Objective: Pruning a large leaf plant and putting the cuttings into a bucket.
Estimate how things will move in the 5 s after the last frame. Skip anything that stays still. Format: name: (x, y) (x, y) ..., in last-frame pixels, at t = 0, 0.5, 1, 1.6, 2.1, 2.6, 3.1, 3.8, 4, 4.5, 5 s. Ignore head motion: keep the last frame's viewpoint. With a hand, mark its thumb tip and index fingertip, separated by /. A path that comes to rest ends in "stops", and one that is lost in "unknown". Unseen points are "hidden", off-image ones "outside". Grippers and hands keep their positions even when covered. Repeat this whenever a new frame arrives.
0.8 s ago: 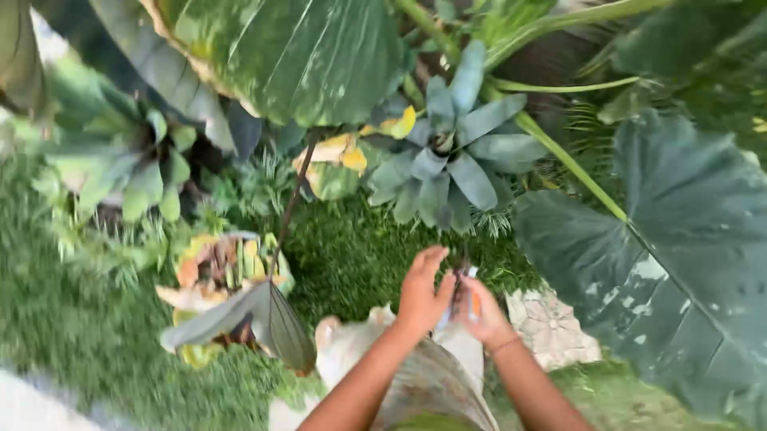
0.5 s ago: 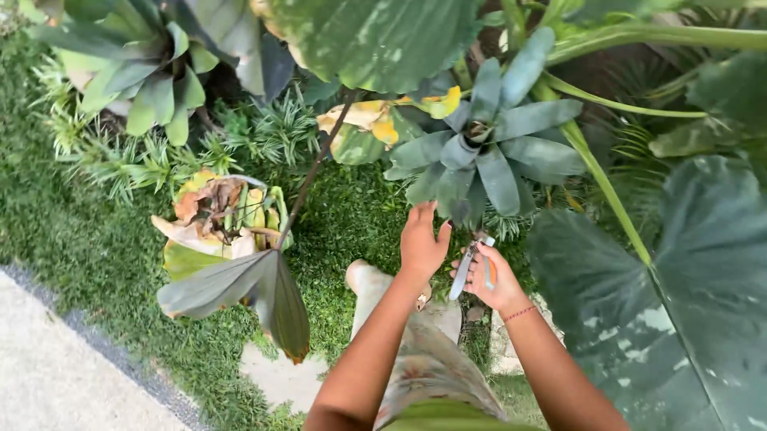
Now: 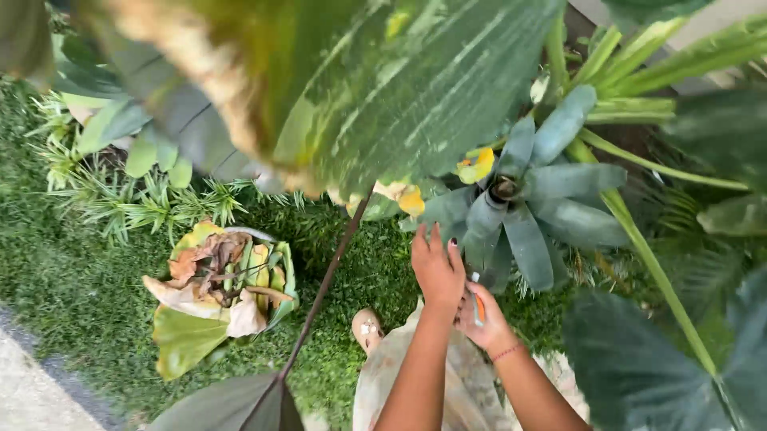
pruning shears with orange and grey handles: (475, 299) (396, 145) (411, 54) (374, 43) (412, 98) (472, 146) (495, 260) (514, 335) (479, 318) (475, 272) (440, 256)
withered yellow-green leaves with stalk: (389, 198) (389, 198) (336, 142) (329, 143) (373, 162) (388, 221) (406, 268) (388, 320) (385, 298) (393, 238) (420, 240)
left hand: (451, 242)/(435, 223) (360, 80)/(352, 70) (340, 67)/(332, 58) (330, 70)/(330, 63) (345, 110)/(343, 90) (373, 187)/(370, 177) (405, 261)/(401, 252) (376, 341)/(368, 335) (358, 325)/(348, 317) (375, 257)/(374, 250) (387, 229)/(386, 216)
right hand: (471, 285)/(455, 289) (401, 132)/(391, 143) (408, 50)/(404, 56) (364, 36)/(366, 48) (413, 97)/(401, 100) (474, 141)/(455, 145) (491, 246)/(483, 254) (514, 335)/(495, 329) (479, 316)/(464, 315) (475, 279)/(454, 265) (437, 268)/(435, 233)

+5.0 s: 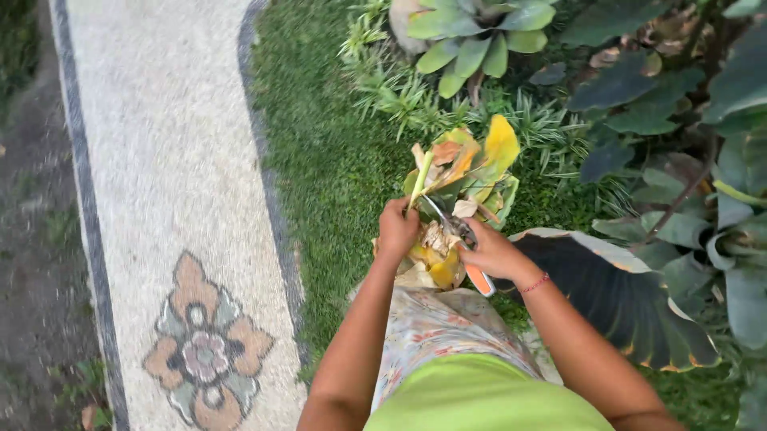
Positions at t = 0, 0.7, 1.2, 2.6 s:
pruning shears with orange and grey handles: (463, 242) (426, 244) (416, 261) (409, 263)
withered yellow-green leaves with stalk: (439, 215) (424, 214) (390, 238) (368, 241)
left hand: (413, 211)/(413, 197) (406, 213)/(410, 209) (394, 217)/(399, 212) (385, 224)/(397, 216)
right hand: (458, 253)/(459, 220) (417, 250)/(429, 232) (410, 260)/(410, 255) (401, 256)/(405, 251)

